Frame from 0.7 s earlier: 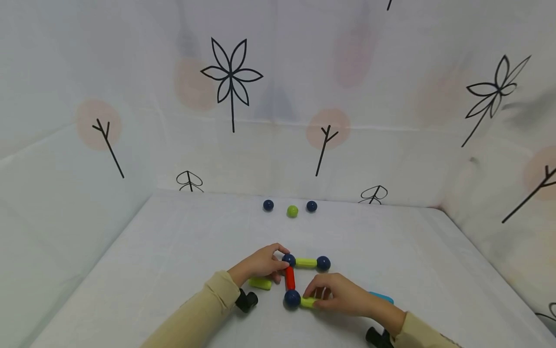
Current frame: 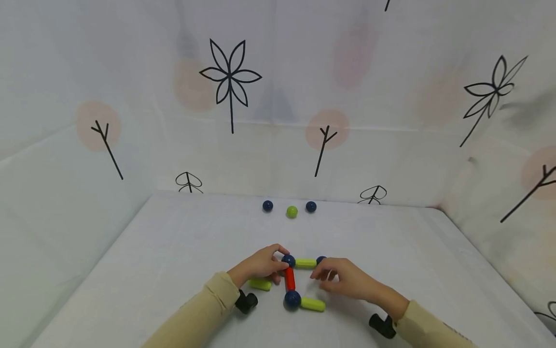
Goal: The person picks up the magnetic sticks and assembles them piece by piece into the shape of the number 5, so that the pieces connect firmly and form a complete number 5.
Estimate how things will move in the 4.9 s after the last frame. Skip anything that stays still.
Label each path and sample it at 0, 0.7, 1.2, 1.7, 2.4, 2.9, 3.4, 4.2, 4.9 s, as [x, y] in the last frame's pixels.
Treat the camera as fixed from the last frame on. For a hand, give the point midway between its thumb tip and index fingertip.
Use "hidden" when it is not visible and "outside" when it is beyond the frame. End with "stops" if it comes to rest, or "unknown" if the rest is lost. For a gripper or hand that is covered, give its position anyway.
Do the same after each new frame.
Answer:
dark blue magnetic ball: [311, 207] [311, 207] [311, 207] [311, 207] [311, 207] [312, 209] [316, 225] [320, 244] [326, 268]
right hand: [323, 283] [329, 262] [329, 252] [327, 237] [324, 216] [325, 213] [324, 225] [326, 245] [331, 270]

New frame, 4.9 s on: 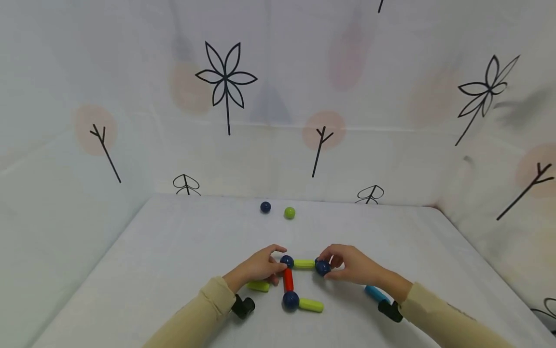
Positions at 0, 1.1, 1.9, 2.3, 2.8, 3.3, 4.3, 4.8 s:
magnetic stick and ball assembly: [288, 278] [289, 274] [288, 273] [288, 265] stops
lime green magnetic stick: [311, 304] [311, 304] [311, 300] [310, 289] [309, 285] stops
dark blue magnetic ball: [323, 268] [326, 289] [331, 297] [329, 289] stops
light blue magnetic stick: [376, 295] [376, 295] [376, 295] [376, 295] [376, 295] [373, 295] [340, 310] [335, 309]
left hand: [294, 262] [301, 303] [301, 300] [301, 290] [300, 286] stops
right hand: [329, 270] [333, 291] [338, 300] [338, 291] [368, 283] [374, 293] [341, 292] [335, 291]

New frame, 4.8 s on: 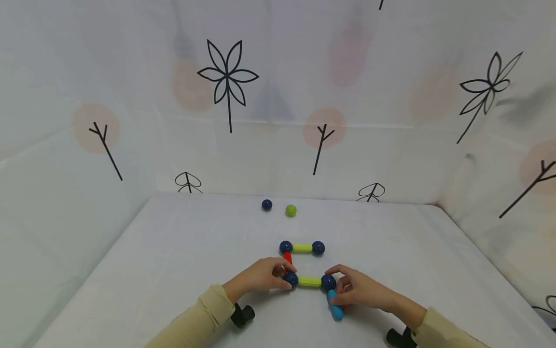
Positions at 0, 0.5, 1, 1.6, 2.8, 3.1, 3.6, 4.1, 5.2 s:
lime green magnetic ball: [291, 211] [291, 211] [291, 211] [291, 211] [291, 211] [290, 222] [295, 228] [305, 230] [320, 278]
right hand: [336, 288] [335, 288] [338, 274] [326, 237] [308, 217] [302, 223] [302, 228] [311, 233] [328, 280]

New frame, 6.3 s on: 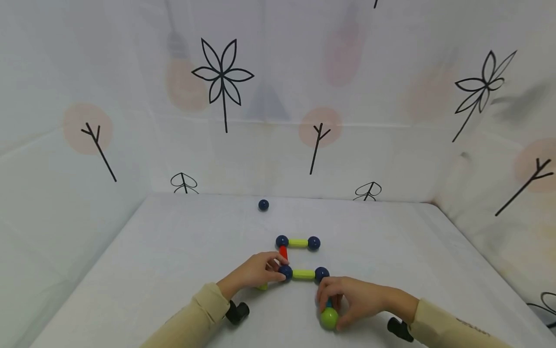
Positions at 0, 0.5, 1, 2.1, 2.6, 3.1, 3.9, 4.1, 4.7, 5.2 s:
light blue magnetic stick: [329, 303] [328, 302] [324, 296] [323, 293] stops
lime green magnetic stick: [262, 287] [262, 287] [257, 282] [276, 295] [288, 301] [301, 306] stops
left hand: [294, 274] [284, 272] [267, 284] [286, 296] [297, 302] [309, 307] [309, 298] [302, 287] [291, 267] [283, 243]
right hand: [337, 319] [336, 318] [338, 317] [336, 312] [334, 308] stops

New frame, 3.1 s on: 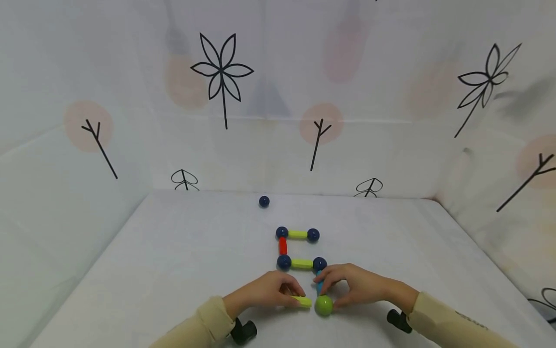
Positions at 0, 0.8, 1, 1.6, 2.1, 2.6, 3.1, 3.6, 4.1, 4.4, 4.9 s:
dark blue magnetic ball: [264, 201] [264, 201] [264, 201] [264, 201] [264, 201] [264, 201] [264, 201] [264, 201] [265, 202] [268, 212] [266, 223]
left hand: [309, 303] [309, 294] [302, 283] [292, 264] [283, 239] [275, 222] [273, 211] [273, 201] [272, 205] [278, 210] [278, 223]

